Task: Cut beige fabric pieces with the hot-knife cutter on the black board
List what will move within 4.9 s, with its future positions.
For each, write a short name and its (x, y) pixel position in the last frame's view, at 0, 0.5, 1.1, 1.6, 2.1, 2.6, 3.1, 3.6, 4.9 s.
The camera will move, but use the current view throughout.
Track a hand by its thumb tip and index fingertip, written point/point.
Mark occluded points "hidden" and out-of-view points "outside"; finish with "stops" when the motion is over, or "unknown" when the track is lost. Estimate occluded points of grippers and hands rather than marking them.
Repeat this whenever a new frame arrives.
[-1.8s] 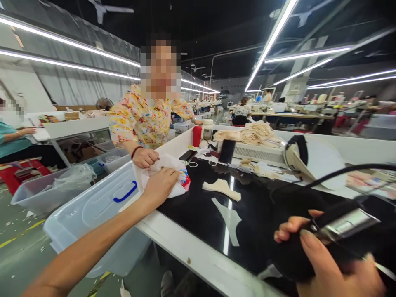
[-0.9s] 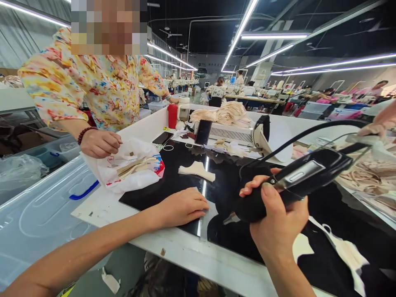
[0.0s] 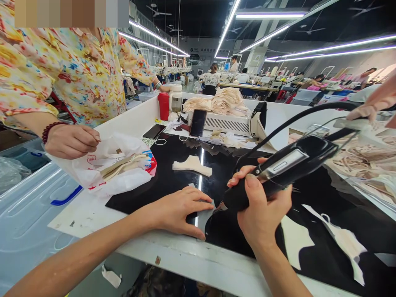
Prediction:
black hot-knife cutter: (280, 167) (280, 170) (281, 177) (283, 179) (279, 179) (280, 182) (278, 186) (277, 193) (275, 176)
translucent mesh fabric piece: (204, 214) (204, 215) (206, 218) (207, 215) (207, 210) (207, 210) (207, 213) (207, 214) (189, 205)
left hand: (205, 241)/(219, 211) (204, 240)/(218, 212) (200, 241)/(217, 212) (202, 237)/(216, 207) (202, 240)/(209, 213) (202, 239)/(209, 213) (202, 241)/(211, 212) (203, 244)/(210, 212) (186, 202)/(194, 197)
right hand: (244, 171)/(260, 163) (244, 174)/(260, 163) (240, 180)/(256, 169) (243, 181)/(258, 171) (240, 181)/(253, 173) (238, 185)/(254, 174) (237, 189)/(253, 181) (237, 194)/(252, 182) (242, 176)/(256, 166)

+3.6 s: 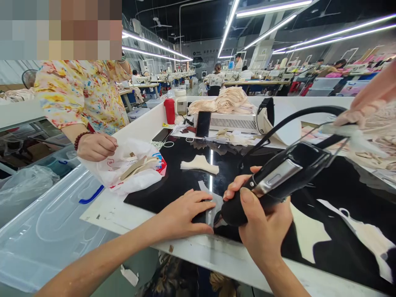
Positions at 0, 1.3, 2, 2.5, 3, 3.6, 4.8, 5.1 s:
black hot-knife cutter: (275, 181) (273, 166) (249, 160) (252, 159) (254, 160) (252, 165) (245, 174) (265, 164)
translucent mesh fabric piece: (213, 205) (200, 196) (200, 205) (200, 204) (201, 206) (204, 206) (200, 211) (205, 205)
left hand: (213, 237)/(218, 207) (194, 198)/(203, 193) (199, 211)/(208, 204) (198, 211)/(206, 203) (198, 216)/(210, 206) (196, 225)/(210, 212) (195, 226)/(207, 216) (195, 226)/(210, 213)
right hand: (238, 184)/(253, 173) (241, 168)/(256, 159) (222, 163)/(238, 155) (223, 163)/(238, 155) (224, 165)/(241, 156) (222, 171)/(238, 159) (212, 181)/(229, 167) (232, 166)/(248, 157)

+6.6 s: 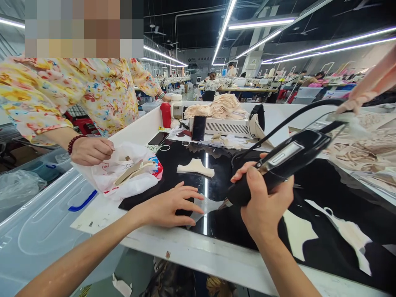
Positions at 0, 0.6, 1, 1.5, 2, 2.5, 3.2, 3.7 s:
black hot-knife cutter: (278, 165) (269, 165) (271, 165) (275, 164) (282, 165) (285, 158) (332, 167) (332, 167)
translucent mesh fabric piece: (204, 206) (205, 211) (205, 210) (205, 210) (208, 210) (205, 208) (197, 187) (199, 167)
left hand: (195, 226)/(207, 216) (209, 220)/(221, 207) (209, 221)/(220, 208) (209, 221)/(219, 208) (209, 220)/(218, 209) (203, 201)/(203, 196) (199, 183)/(199, 174) (197, 161)/(200, 152)
right hand: (245, 166)/(259, 162) (241, 167)/(254, 166) (244, 166)/(256, 162) (250, 165)/(264, 159) (254, 164)/(268, 160) (259, 164)/(280, 155) (203, 181)/(208, 188) (203, 163)/(203, 166)

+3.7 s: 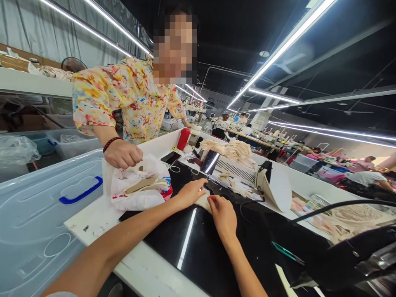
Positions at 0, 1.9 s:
left hand: (205, 193)/(209, 184) (201, 227)/(208, 228)
right hand: (211, 198)/(208, 200) outside

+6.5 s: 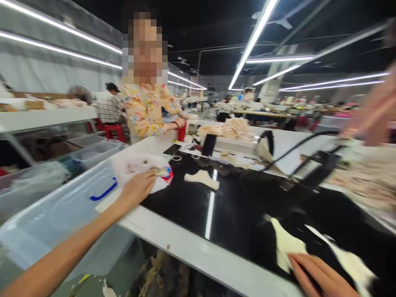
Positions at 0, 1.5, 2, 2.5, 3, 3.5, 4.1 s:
translucent mesh fabric piece: hidden (297, 223) (280, 226) (260, 230) (236, 234) (217, 225) (208, 222)
left hand: (155, 180)/(159, 179) (279, 268)/(274, 261) (289, 282)/(287, 268) (264, 234)/(272, 249) (245, 224)/(242, 224) (222, 211)/(216, 214) (208, 211)/(204, 210)

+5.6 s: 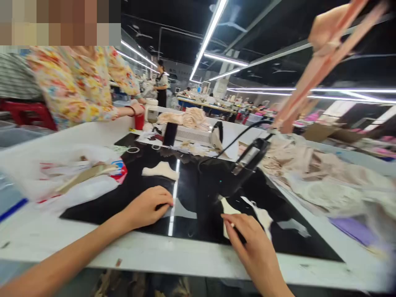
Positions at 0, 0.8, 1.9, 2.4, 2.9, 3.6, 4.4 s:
translucent mesh fabric piece: (294, 226) (294, 226) hidden hidden (179, 223) (180, 218) (172, 216)
left hand: (170, 205)/(176, 210) (169, 201)/(174, 204) (180, 212)/(189, 211) (201, 245)/(195, 234) (175, 212)/(166, 214) (163, 210)/(154, 213) (154, 198)/(145, 211)
right hand: (230, 224)/(224, 218) (253, 199)/(256, 200) unknown

